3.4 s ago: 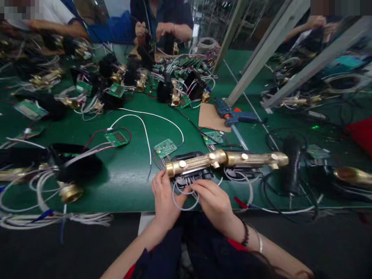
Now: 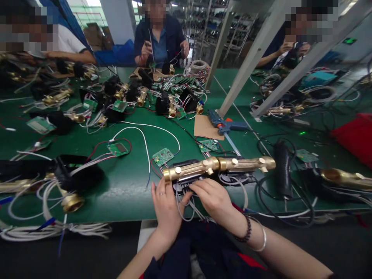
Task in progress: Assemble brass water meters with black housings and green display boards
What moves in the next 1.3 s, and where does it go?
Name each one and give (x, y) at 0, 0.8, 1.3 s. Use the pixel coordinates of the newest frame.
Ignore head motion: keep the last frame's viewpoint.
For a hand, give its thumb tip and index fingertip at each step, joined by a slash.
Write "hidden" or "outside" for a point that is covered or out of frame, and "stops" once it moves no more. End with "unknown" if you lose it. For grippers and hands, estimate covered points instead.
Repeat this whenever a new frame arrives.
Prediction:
left hand: (189, 191)/(173, 178) (187, 191)/(185, 186) (187, 191)/(185, 186)

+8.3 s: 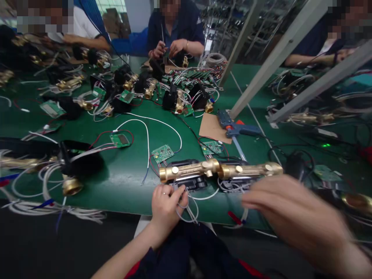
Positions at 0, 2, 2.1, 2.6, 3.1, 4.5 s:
black electric screwdriver: (296, 167) outside outside (261, 177) (245, 171) (291, 182)
left hand: (184, 191)/(183, 187) (185, 191)/(183, 187) (184, 191)/(183, 187) (183, 192)/(184, 189) (183, 192)/(183, 189) (177, 184)/(174, 172)

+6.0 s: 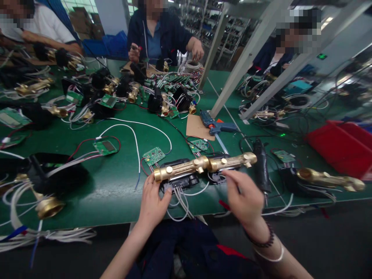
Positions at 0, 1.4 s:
black electric screwdriver: (262, 166) (227, 157)
right hand: (228, 177)/(220, 170) (190, 166)/(198, 153)

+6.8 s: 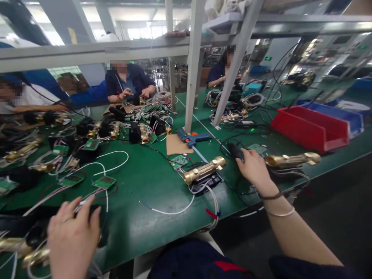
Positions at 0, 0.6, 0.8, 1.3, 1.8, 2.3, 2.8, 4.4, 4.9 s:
brass water meter with black housing: (61, 236) (65, 244) (65, 244) (65, 244) (65, 244) (65, 244) (65, 244) hidden hidden
brass water meter with black housing: (205, 172) (183, 194) (165, 198) (170, 199) (171, 201) (173, 201) (172, 199) hidden hidden
black electric screwdriver: (239, 157) (242, 164) stops
left hand: (112, 210)/(109, 200) (159, 188)/(168, 182) (145, 195)/(153, 186) (163, 230)/(155, 203) (161, 226)/(156, 204) (167, 222)/(155, 199) (169, 221)/(155, 200) unknown
right hand: (234, 157)/(235, 150) (175, 203)/(176, 196) (154, 207)/(156, 202) (167, 222)/(171, 239) (164, 229)/(169, 247) (172, 218)/(172, 220) (169, 217)/(158, 221) (247, 136)/(247, 136) (234, 135)/(234, 134)

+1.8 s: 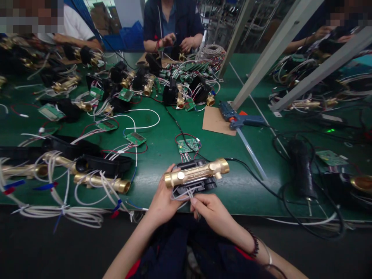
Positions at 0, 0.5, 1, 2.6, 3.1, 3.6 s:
left hand: (185, 194)/(183, 173) (192, 193)/(183, 168) (193, 193)/(183, 169) unknown
right hand: (191, 199)/(192, 216) (202, 194)/(200, 195) (202, 193)/(189, 192) (332, 134)/(331, 134) (304, 126)/(302, 126) (306, 170)/(287, 142)

